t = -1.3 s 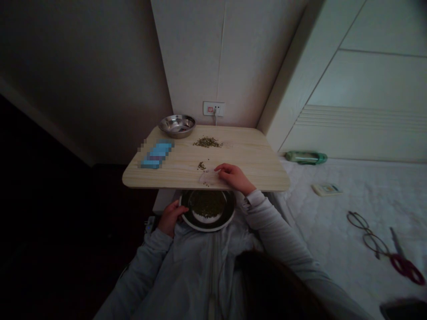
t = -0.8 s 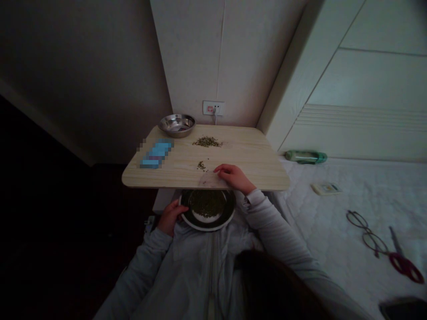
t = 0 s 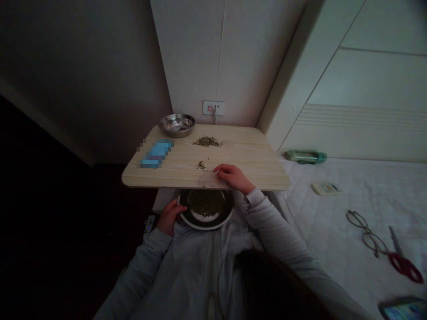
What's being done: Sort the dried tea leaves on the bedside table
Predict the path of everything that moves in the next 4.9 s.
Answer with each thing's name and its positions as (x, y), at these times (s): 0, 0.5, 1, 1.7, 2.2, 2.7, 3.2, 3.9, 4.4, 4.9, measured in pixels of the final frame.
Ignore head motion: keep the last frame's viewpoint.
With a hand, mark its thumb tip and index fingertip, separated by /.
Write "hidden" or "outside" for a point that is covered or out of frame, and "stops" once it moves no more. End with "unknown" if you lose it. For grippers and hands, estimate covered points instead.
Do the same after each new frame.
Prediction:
clear plastic scraper: (208, 180) (215, 165) (215, 169) (213, 169) (222, 170) (218, 180) (215, 168) (211, 171) stops
right hand: (220, 175)/(214, 172) (228, 166)/(222, 162) (228, 166)/(223, 164) (226, 167)/(220, 164) (233, 170)/(228, 165) (231, 178)/(225, 175) (228, 167)/(222, 164) (222, 169)/(216, 166) stops

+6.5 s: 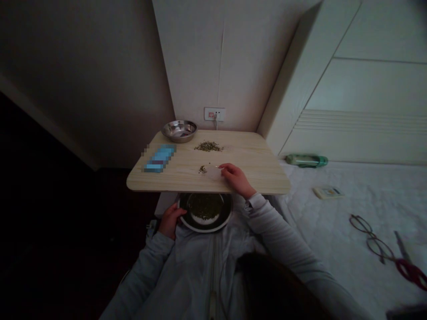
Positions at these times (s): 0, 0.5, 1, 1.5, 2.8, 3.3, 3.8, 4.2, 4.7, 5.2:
clear plastic scraper: (213, 173) (214, 163) (201, 170) (201, 162) (216, 166) (217, 170) (221, 174) (219, 173) (215, 172) (214, 172)
right hand: (224, 171)/(219, 168) (226, 163)/(222, 160) (211, 168)/(209, 166) (209, 161)/(212, 162) (225, 165)/(226, 166) (228, 169)/(227, 170) (231, 173)/(231, 175) (230, 172)/(230, 174) (225, 172)/(225, 172) (225, 171)/(224, 171)

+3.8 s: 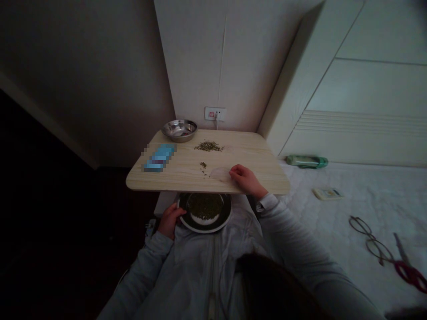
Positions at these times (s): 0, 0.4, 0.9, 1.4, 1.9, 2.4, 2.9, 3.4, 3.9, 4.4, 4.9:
clear plastic scraper: (221, 174) (219, 173) (215, 172) (214, 171) (206, 171) (205, 171) (205, 174) (203, 176) (200, 179) (198, 184) (214, 169)
right hand: (231, 173)/(231, 175) (230, 172)/(229, 174) (225, 172)/(225, 172) (225, 171)/(224, 171) (217, 169)/(216, 170) (216, 169)/(215, 170) (215, 171)/(215, 171) (214, 173)/(213, 174) (211, 176)/(211, 177) (209, 180)/(208, 181) (225, 169)/(225, 171)

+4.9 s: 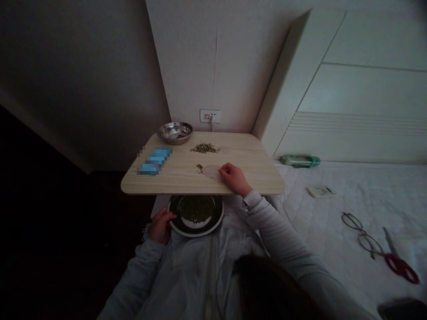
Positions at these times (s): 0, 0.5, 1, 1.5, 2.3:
clear plastic scraper: (211, 171) (216, 167) (210, 165) (208, 169) (202, 173)
right hand: (221, 171)/(222, 172) (226, 166)/(226, 168) (220, 164)/(220, 165) (217, 168)/(217, 169) (212, 172)/(212, 173)

